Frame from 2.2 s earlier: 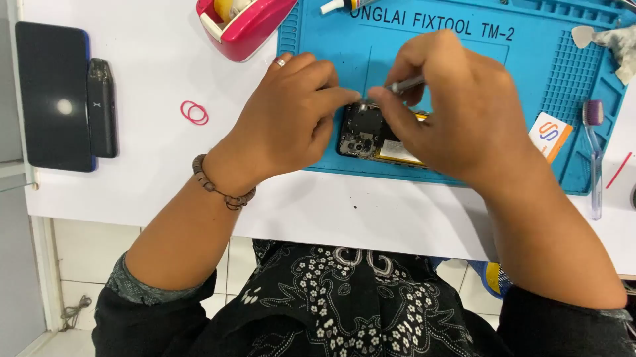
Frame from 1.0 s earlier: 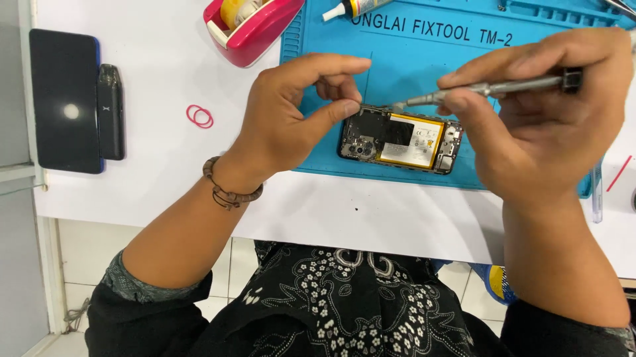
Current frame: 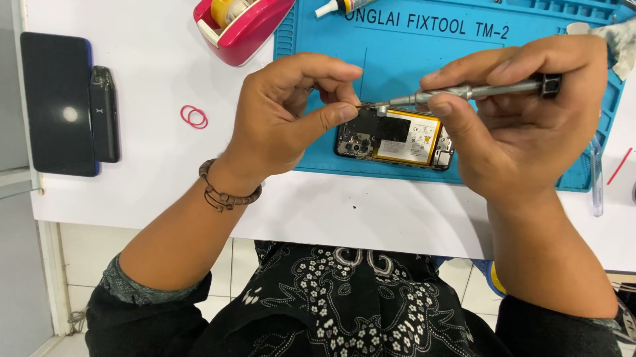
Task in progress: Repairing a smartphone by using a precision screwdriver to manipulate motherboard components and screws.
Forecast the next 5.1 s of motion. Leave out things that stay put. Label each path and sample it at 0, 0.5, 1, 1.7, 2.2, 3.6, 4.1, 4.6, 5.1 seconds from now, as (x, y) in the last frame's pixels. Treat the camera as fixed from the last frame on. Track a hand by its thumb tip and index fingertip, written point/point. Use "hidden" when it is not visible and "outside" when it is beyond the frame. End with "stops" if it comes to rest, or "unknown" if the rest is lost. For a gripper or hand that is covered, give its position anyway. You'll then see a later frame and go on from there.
silver precision screwdriver: (462, 93) (446, 106) (395, 150) (383, 155) (374, 160) hidden hidden hidden hidden
left hand: (354, 109)/(355, 74) (354, 107)/(358, 83) (337, 144)/(358, 99) (338, 152)/(359, 105) (339, 153)/(359, 107) (348, 149)/(369, 104) stops
right hand: (438, 84)/(511, 77) (413, 117)/(483, 100) (380, 147)/(395, 138) (372, 156)/(373, 153) (364, 160)/(369, 147) (361, 152)/(374, 151) (348, 170)/(374, 155) (352, 164)/(390, 161) (360, 155)/(399, 153)

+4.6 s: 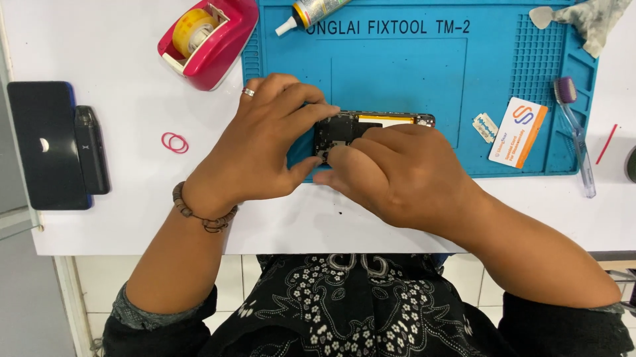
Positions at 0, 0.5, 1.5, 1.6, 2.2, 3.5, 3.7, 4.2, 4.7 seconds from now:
silver precision screwdriver: hidden hidden outside (484, 1) (403, 79) (453, 89) (412, 114) (406, 127) (396, 131)
left hand: (320, 159)/(337, 114) (321, 160)/(336, 113) (314, 117)/(317, 94) (316, 118)/(318, 90) (325, 110)/(328, 114) (314, 100)/(317, 99) (320, 117)/(325, 111) (314, 123)/(319, 120) (313, 119)/(316, 115)
right hand: (318, 174)/(355, 168) (328, 164)/(363, 159) outside outside (390, 78)/(426, 65) (444, 81)/(491, 80) (410, 121)/(457, 112) (403, 142)/(446, 135) (399, 141)/(445, 140)

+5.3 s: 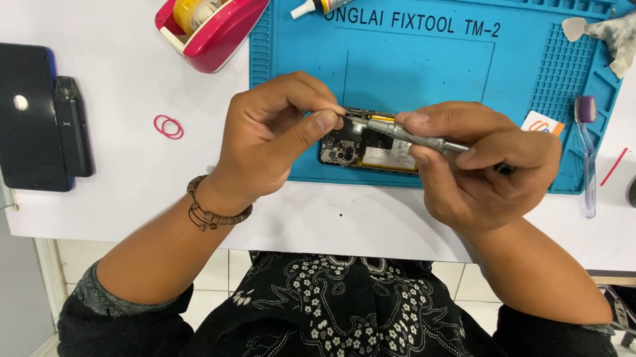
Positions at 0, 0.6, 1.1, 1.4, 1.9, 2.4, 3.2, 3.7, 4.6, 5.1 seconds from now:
silver precision screwdriver: (427, 141) (413, 139) (399, 142) (391, 152) (380, 144) (385, 129) (383, 143) (389, 144) (451, 132) (453, 133)
left hand: (329, 117)/(331, 118) (317, 109)/(330, 92) (286, 88)/(294, 74) (290, 84)/(293, 73) (300, 70)/(295, 81) (297, 54)/(295, 72) (309, 86)/(304, 98) (341, 108)/(338, 74) (339, 114)/(329, 92) (362, 140)/(355, 84)
right hand: (420, 149)/(475, 158) (394, 134)/(428, 135) (382, 137)/(410, 127) (367, 142)/(390, 144) (351, 137)/(385, 132) (376, 131)/(392, 121) (360, 134)/(387, 132) (376, 139)/(395, 135) (421, 138)/(500, 138) (423, 125)/(494, 133)

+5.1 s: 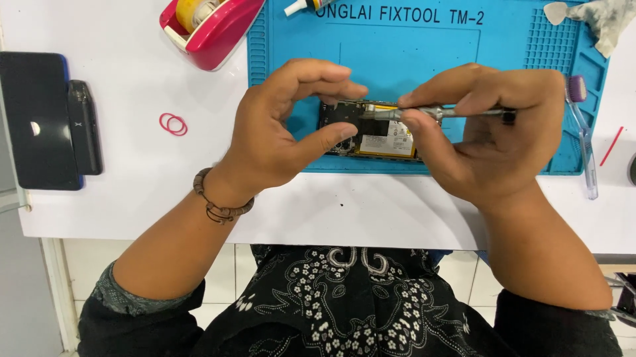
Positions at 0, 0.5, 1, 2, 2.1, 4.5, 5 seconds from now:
silver precision screwdriver: (435, 113) (390, 144) (376, 155) hidden hidden hidden hidden
left hand: (355, 127)/(345, 75) (318, 91)/(318, 63) (324, 91)/(326, 79) (338, 79)/(341, 72) (340, 80)/(341, 72) unknown
right hand: (410, 110)/(471, 109) (368, 140)/(391, 131) (346, 160)/(383, 144) (398, 161)/(375, 169) (381, 152)/(393, 174) unknown

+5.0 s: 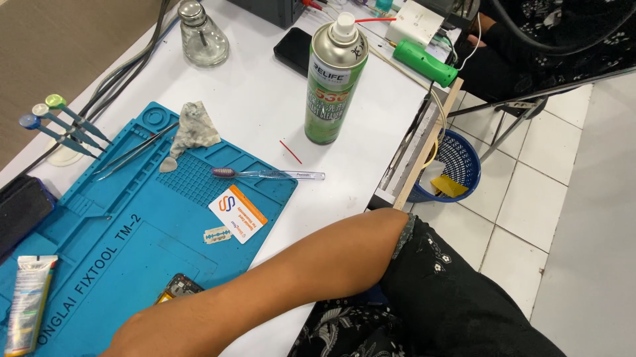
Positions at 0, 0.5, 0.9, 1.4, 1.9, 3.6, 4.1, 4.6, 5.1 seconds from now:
silver precision screwdriver: hidden hidden hidden hidden (130, 203) (116, 298) (116, 302) (118, 305) (93, 317)
right hand: outside outside (96, 272)/(76, 260) (130, 237)/(113, 229) (129, 212)/(115, 207) (118, 306)/(118, 300) (120, 310)/(119, 304) (120, 314)/(121, 308) (91, 322)/(91, 313)

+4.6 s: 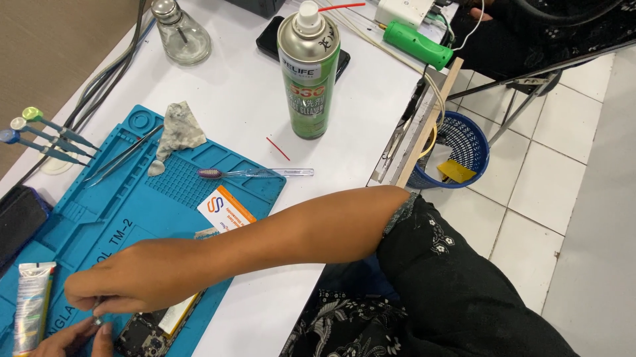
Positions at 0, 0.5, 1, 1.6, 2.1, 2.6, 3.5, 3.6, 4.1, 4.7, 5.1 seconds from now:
silver precision screwdriver: (98, 305) (76, 317) (74, 310) (69, 313) (52, 308) outside (49, 356) (46, 356) outside outside outside
left hand: (107, 320)/(85, 314) (73, 340)/(75, 340) (62, 347)/(68, 343) (75, 343)/(75, 341) outside outside outside outside outside outside outside
right hand: (101, 313)/(101, 308) (75, 322)/(73, 314) (77, 312)/(71, 303) (74, 317)/(67, 305) (54, 310)/(51, 300) (33, 352)/(31, 340) outside/(45, 342) outside/(34, 343) outside outside outside

